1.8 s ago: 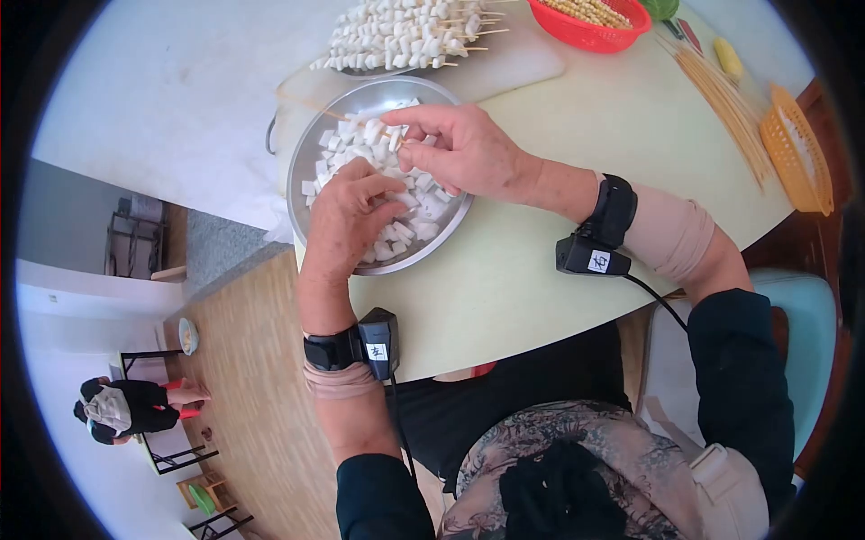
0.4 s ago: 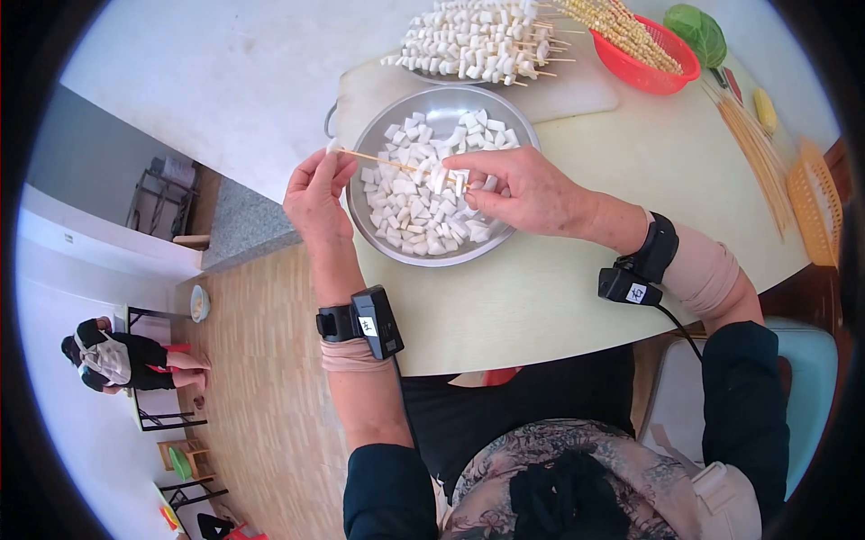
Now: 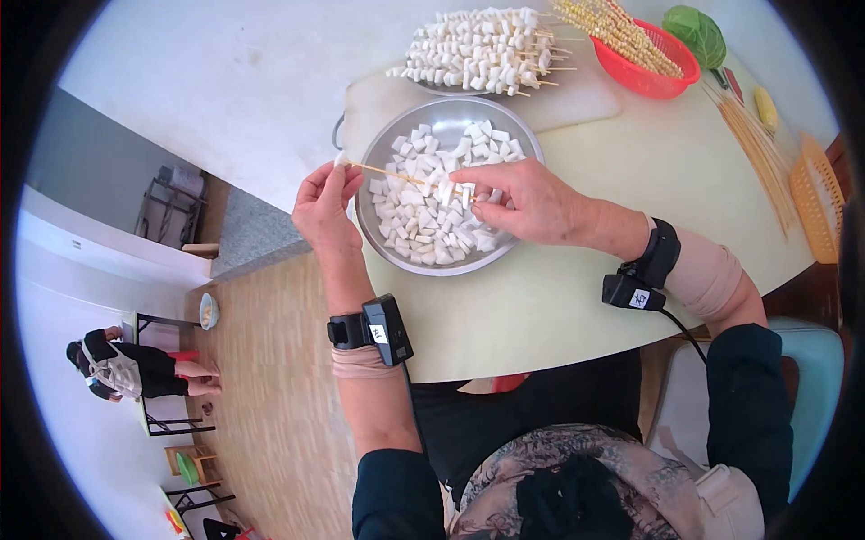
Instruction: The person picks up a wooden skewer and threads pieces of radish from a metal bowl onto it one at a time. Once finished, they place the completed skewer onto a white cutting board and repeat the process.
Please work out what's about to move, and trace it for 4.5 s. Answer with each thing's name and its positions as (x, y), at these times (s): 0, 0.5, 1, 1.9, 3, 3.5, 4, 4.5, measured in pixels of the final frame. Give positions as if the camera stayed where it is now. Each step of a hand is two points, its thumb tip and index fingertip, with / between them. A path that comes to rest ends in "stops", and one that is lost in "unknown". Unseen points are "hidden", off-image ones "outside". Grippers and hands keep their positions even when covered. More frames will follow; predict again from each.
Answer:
wooden skewer with radish pieces: (424, 182) (424, 183) (425, 183) (424, 174) (454, 118) (452, 129) (446, 139) (424, 166)
white radish piece: (342, 159) (343, 160) (344, 158) (367, 154) (445, 114) (440, 123) (435, 132) (415, 166)
left hand: (337, 167)/(334, 164) (339, 166)/(335, 165) (341, 163)/(337, 162) (358, 160)/(352, 154) (397, 172)/(387, 158) (436, 198)/(435, 181) (436, 199)/(434, 184) (353, 160)/(347, 156)
right hand: (484, 205)/(456, 182) (486, 204)/(458, 181) (483, 206)/(456, 176) (479, 203)/(455, 177) (495, 157)/(478, 125) (494, 160)/(474, 134) (492, 168)/(470, 139) (481, 197)/(457, 168)

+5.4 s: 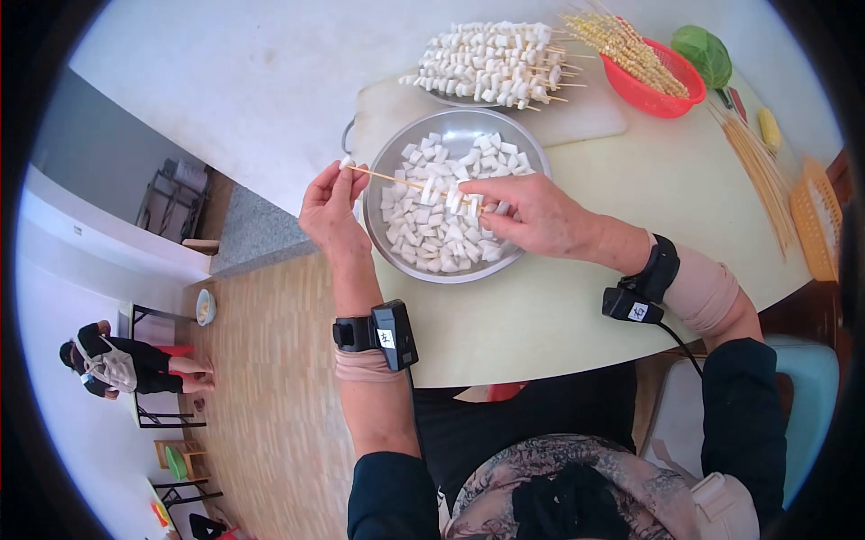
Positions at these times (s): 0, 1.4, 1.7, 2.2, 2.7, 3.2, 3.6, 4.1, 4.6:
wooden skewer with radish pieces: (428, 189) (435, 192) (428, 196) (433, 187) (439, 176) (443, 176) (443, 173) stops
white radish piece: (428, 190) hidden (430, 199) (434, 189) (439, 176) (443, 176) (445, 173) (445, 173) (452, 171)
white radish piece: (346, 163) (354, 163) (357, 158) (360, 159) (403, 158) (416, 160) (425, 161) (430, 165) (439, 166)
left hand: (345, 168)/(340, 164) (346, 170)/(340, 162) (354, 165)/(349, 160) (359, 166)/(355, 161) (402, 164)/(397, 159) (413, 164)/(404, 152) (425, 167)/(420, 156) (426, 168)/(425, 159) (427, 166)/(427, 156)
right hand: (492, 216)/(465, 190) (482, 225)/(457, 197) (488, 238)/(464, 211) (489, 222)/(462, 191) (492, 212)/(470, 182) (491, 213)/(469, 182) (493, 211)/(472, 181) (493, 213)/(471, 182) (494, 206)/(473, 177)

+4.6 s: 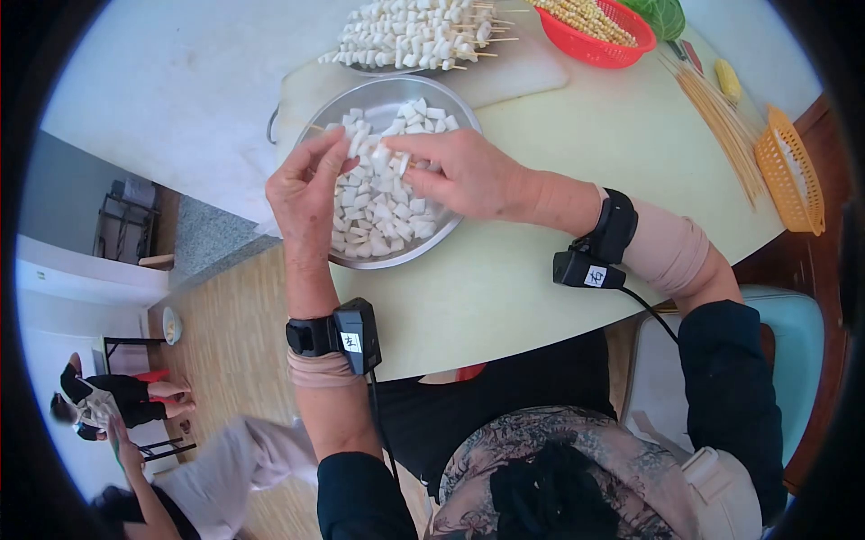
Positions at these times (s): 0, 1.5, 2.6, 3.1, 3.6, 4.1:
wooden skewer with radish pieces: (362, 144) (340, 172) (345, 166) stops
white radish piece: (365, 144) (343, 173) (351, 168) stops
white radish piece: (354, 142) (329, 170) (340, 164) (338, 163) stops
left hand: (340, 143)/(340, 133) (274, 156)/(271, 146) (270, 156)/(266, 149) (273, 155)/(266, 147) (268, 154)/(262, 147) (263, 153)/(266, 144)
right hand: (416, 176)/(390, 148) (414, 202)/(377, 170) (416, 195)/(388, 167) stops

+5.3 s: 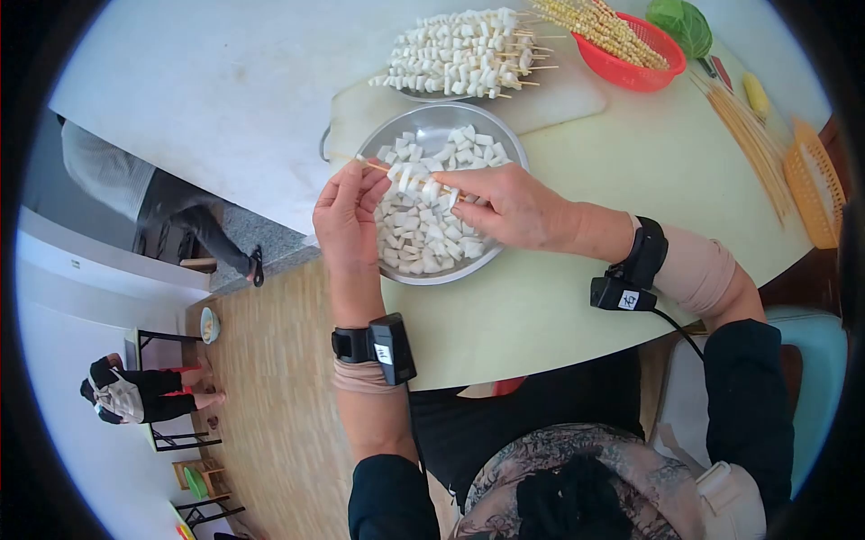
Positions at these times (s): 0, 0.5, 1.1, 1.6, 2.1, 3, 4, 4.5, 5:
wooden skewer with radish pieces: (408, 178) (410, 179) (413, 177) (414, 177) (414, 179) (415, 154) (401, 168) (400, 188) (395, 192)
white radish piece: (407, 178) (409, 178) (412, 179) (413, 178) (414, 181) (413, 154) hidden hidden hidden
white radish piece: (396, 171) (399, 172) (402, 174) (403, 173) (405, 175) (405, 148) hidden hidden hidden
white radish piece: (361, 159) (370, 162) (386, 164) (390, 165) (391, 167) (393, 140) hidden hidden hidden
white radish piece: hidden hidden hidden hidden hidden hidden (354, 175) (326, 175) (320, 180)
left hand: (352, 168)/(362, 161) (380, 167)/(366, 152) (386, 166)/(379, 155) (386, 167)/(383, 156) (388, 170)/(385, 156) (415, 232)/(408, 220) (344, 173)/(345, 166) (324, 181)/(322, 172) (318, 184)/(314, 175)
right hand: (462, 211)/(440, 182) (465, 214)/(440, 185) (465, 212)/(445, 186) (464, 210)/(441, 184) (465, 212)/(445, 190) (464, 192)/(445, 158) (469, 206)/(445, 177) (466, 217)/(442, 191) (464, 220)/(439, 194)

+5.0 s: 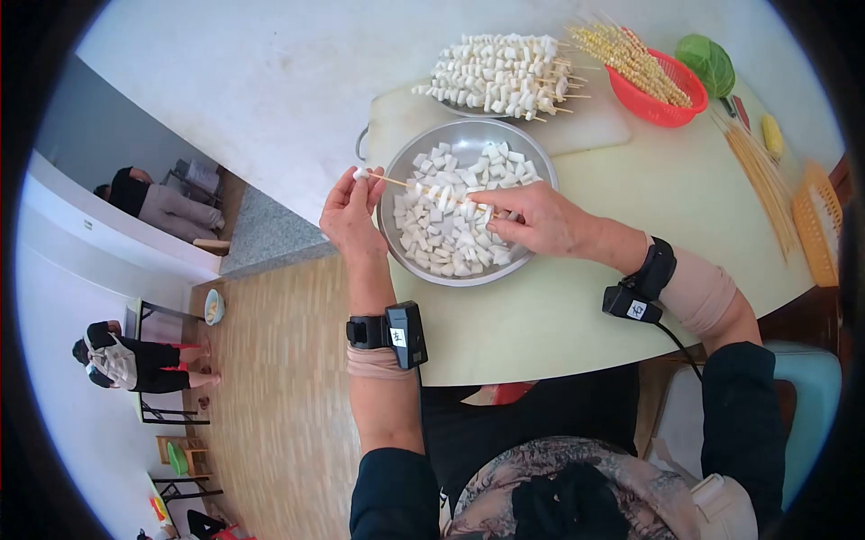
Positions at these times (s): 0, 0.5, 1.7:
white radish piece: (361, 174) (368, 169) (413, 164)
left hand: (359, 177)/(355, 169) (367, 173)/(363, 165) (413, 169)/(407, 159)

